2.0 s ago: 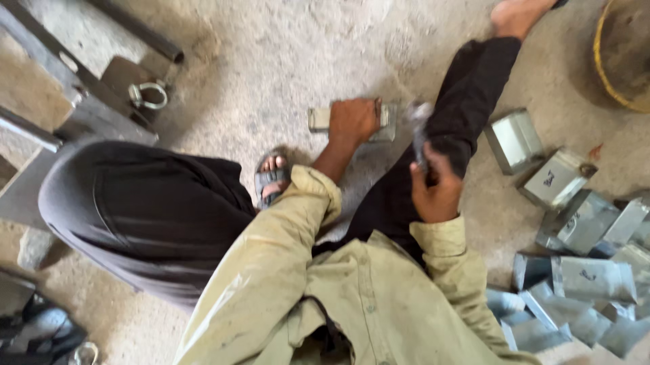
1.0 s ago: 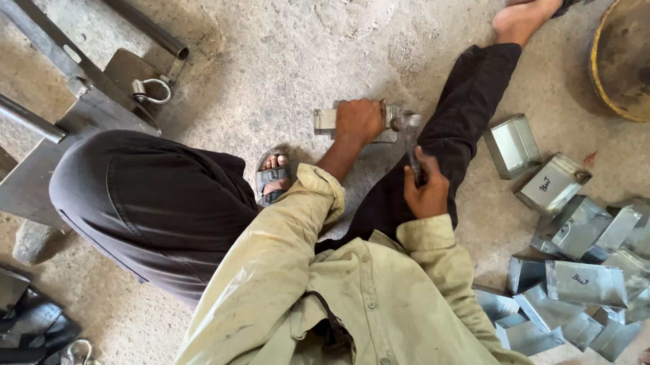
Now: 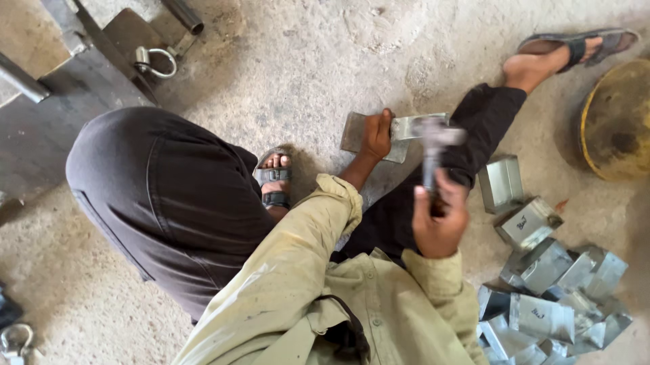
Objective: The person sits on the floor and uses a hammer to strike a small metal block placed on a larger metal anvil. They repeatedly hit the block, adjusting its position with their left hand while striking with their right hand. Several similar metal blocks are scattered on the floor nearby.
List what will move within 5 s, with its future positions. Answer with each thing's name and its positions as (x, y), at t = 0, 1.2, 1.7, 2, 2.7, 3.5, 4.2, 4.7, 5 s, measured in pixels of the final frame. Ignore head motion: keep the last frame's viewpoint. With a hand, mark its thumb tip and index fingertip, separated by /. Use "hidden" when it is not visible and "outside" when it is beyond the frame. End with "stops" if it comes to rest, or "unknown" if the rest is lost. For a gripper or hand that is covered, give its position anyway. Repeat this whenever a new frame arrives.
ball-peen hammer: (432, 164) (421, 157) (411, 160) (408, 154) (408, 153) (398, 159) (402, 159) (374, 155) (376, 158)
open galvanized sheet-metal box: (414, 128) (417, 120) (335, 114) (350, 101) (356, 110) (356, 112) stops
left hand: (389, 105)/(392, 122) (385, 108)/(388, 127) (376, 81)/(361, 97) (383, 125)/(370, 118) (377, 138)/(364, 134) (359, 102)/(348, 89) (357, 103)/(354, 90) stops
right hand: (421, 181)/(440, 170) (418, 184)/(430, 172) (406, 169)/(417, 162) (403, 165)/(411, 158) (403, 167)/(410, 160) (388, 171)/(386, 176) (407, 173)/(407, 165) (378, 164)/(389, 162) (380, 169)/(392, 167)

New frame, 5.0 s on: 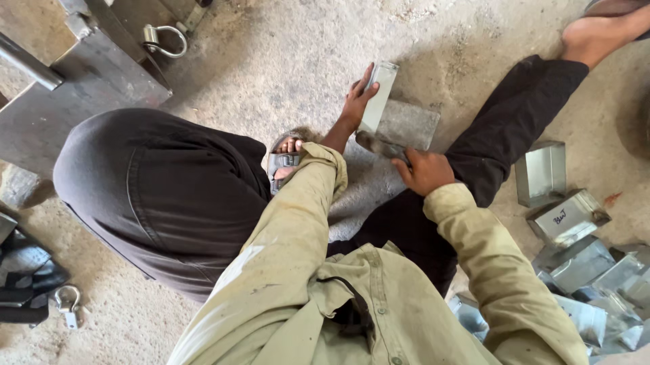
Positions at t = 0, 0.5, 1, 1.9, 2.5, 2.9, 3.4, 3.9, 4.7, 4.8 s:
ball-peen hammer: (389, 150) (392, 150) (395, 149) (414, 140) (406, 142) (413, 141) (431, 146) (434, 147) (496, 162) (498, 166)
open galvanized sheet-metal box: (377, 97) (376, 101) (374, 102) (373, 97) (365, 91) (343, 100) (394, 67) (410, 101) (428, 116) (437, 104)
left hand: (378, 86)/(371, 68) (374, 90)/(369, 72) (373, 91)/(369, 72) (387, 106)/(359, 70) (374, 103)/(373, 71) (353, 94)/(351, 74) (382, 81)/(383, 88) (394, 123)/(393, 119) (399, 96)/(408, 93) (403, 96)/(407, 100)
right hand: (392, 163)/(406, 160) (396, 157)/(409, 154) (400, 160)/(415, 158) (399, 161)/(403, 158) (391, 161)/(399, 151) (401, 160)/(408, 150) (417, 157)/(431, 150) (418, 157)/(431, 152) (453, 179)/(495, 172) (458, 187)/(503, 174)

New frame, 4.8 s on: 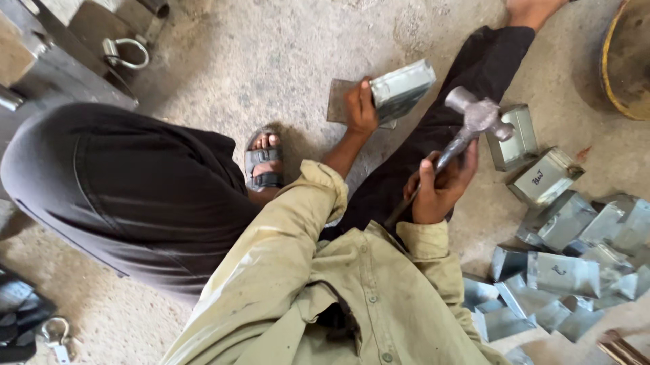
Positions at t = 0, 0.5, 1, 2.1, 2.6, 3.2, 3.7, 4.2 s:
ball-peen hammer: (462, 140) (424, 146) (400, 130) (437, 135) (466, 129) (445, 120) (428, 122) (429, 121)
open galvanized sheet-metal box: (399, 91) (405, 92) (409, 91) (405, 93) (368, 122) stops
left hand: (364, 88)/(370, 91) (374, 88)/(382, 87) (377, 86)/(386, 81) (398, 73)/(395, 93) (388, 88)/(378, 103) (384, 84)/(377, 95) stops
right hand: (427, 166)/(468, 147) (406, 176)/(435, 148) (398, 161)/(415, 128) (421, 158)/(447, 130) (445, 154)/(476, 129) (431, 148)/(452, 121) (423, 146)/(441, 116) (423, 143)/(441, 115)

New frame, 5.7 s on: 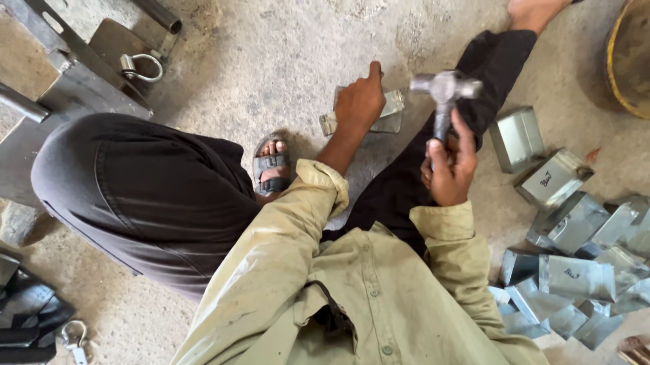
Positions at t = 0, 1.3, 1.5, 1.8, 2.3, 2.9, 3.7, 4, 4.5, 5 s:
ball-peen hammer: (443, 114) (450, 136) (404, 129) (442, 145) (432, 135) (406, 135) (393, 139) (393, 137) (390, 138) (382, 133)
open galvanized sheet-metal box: (363, 113) (403, 83) (400, 85) (403, 91) (371, 108) (377, 106) (373, 85) (368, 87) (366, 97) outside
left hand: (378, 78)/(375, 71) (374, 76)/(378, 91) (374, 74)/(376, 91) (387, 72)/(385, 90) (394, 79)/(380, 95) (399, 80)/(384, 93) (388, 100)/(373, 102) (385, 104)/(364, 104) (372, 66)/(353, 67) outside
right hand: (434, 142)/(451, 113) (420, 169)/(440, 141) (398, 156)/(404, 132) (419, 173)/(438, 148) (426, 154)/(446, 132) (402, 151)/(420, 135) (390, 149)/(408, 133) (389, 149)/(405, 134) (387, 152)/(402, 136) (393, 150)/(402, 136)

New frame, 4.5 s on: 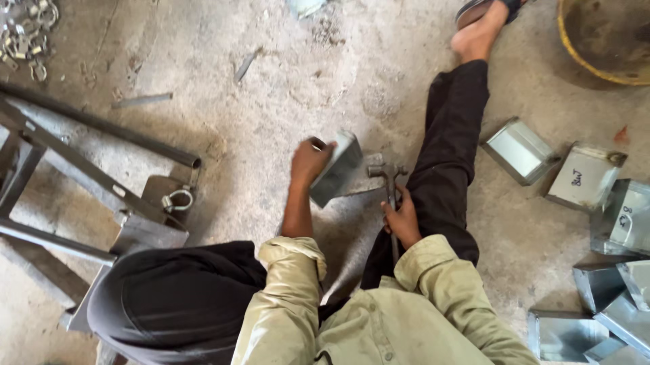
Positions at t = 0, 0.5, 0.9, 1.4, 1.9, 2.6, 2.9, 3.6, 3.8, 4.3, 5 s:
ball-peen hammer: (391, 189) (378, 188) (389, 112) (389, 112) (389, 112) (389, 112) (389, 112) (389, 112) (389, 112) (387, 117) (397, 111)
open galvanized sheet-metal box: (336, 167) (283, 43) (215, 33) stops
galvanized sheet-metal box with marker lettering: (636, 282) (636, 282) (636, 282) (636, 269) (616, 242) hidden hidden (313, 172) (316, 171) (322, 161) (324, 165)
rectangular steel anvil block: (359, 175) (359, 175) (355, 184) (336, 169) (325, 157) stops
left hand: (334, 142)/(323, 148) (302, 102)/(297, 82) (346, 181)/(346, 166) (335, 200)/(336, 170) (334, 195)/(336, 167) (331, 122)/(327, 101) (330, 64)/(320, 51) (283, 142)/(301, 144) (308, 153)/(308, 138) (311, 150)/(318, 125) (317, 151)/(326, 134)
right hand: (383, 204)/(393, 186) (383, 201)/(388, 186) (515, 212)/(527, 200) (615, 293)/outside (561, 244)/(580, 245) (495, 173)/(508, 175) (490, 142)/(502, 145) (321, 210)/(328, 205) (328, 213)/(322, 203) (383, 151)/(384, 130) (386, 123)/(394, 111)

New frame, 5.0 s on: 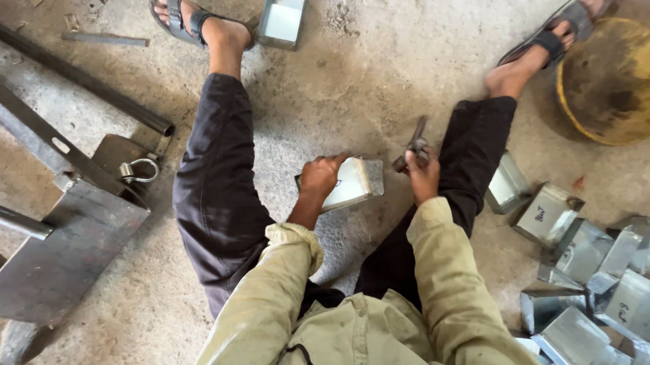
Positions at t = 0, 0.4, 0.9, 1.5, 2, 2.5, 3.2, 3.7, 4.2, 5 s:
ball-peen hammer: (416, 145) (424, 188) (422, 183) (448, 170) (388, 193) (400, 174) (409, 217) (366, 199) (374, 193) (393, 203)
galvanized sheet-metal box with marker lettering: (338, 184) (334, 171) (334, 171) (335, 172) (335, 177) (335, 171) (375, 171) (382, 177) (382, 178) (307, 153)
left hand: (335, 169)/(347, 153) (347, 168)/(351, 155) (347, 167)/(349, 156) (348, 170)/(350, 155) (350, 169)/(351, 155) (349, 165)/(349, 158) (354, 182)/(349, 164) (358, 186)/(356, 173) (358, 187)/(354, 171) (307, 143)/(293, 124)
right hand: (408, 155)/(416, 146) (419, 193)/(432, 182) (415, 201)/(427, 188) (435, 168)/(445, 157) (383, 197)/(389, 178) (392, 184)/(401, 162) (401, 236)/(414, 216) (364, 214)/(371, 193) (365, 214)/(370, 195) (388, 212)/(396, 197)

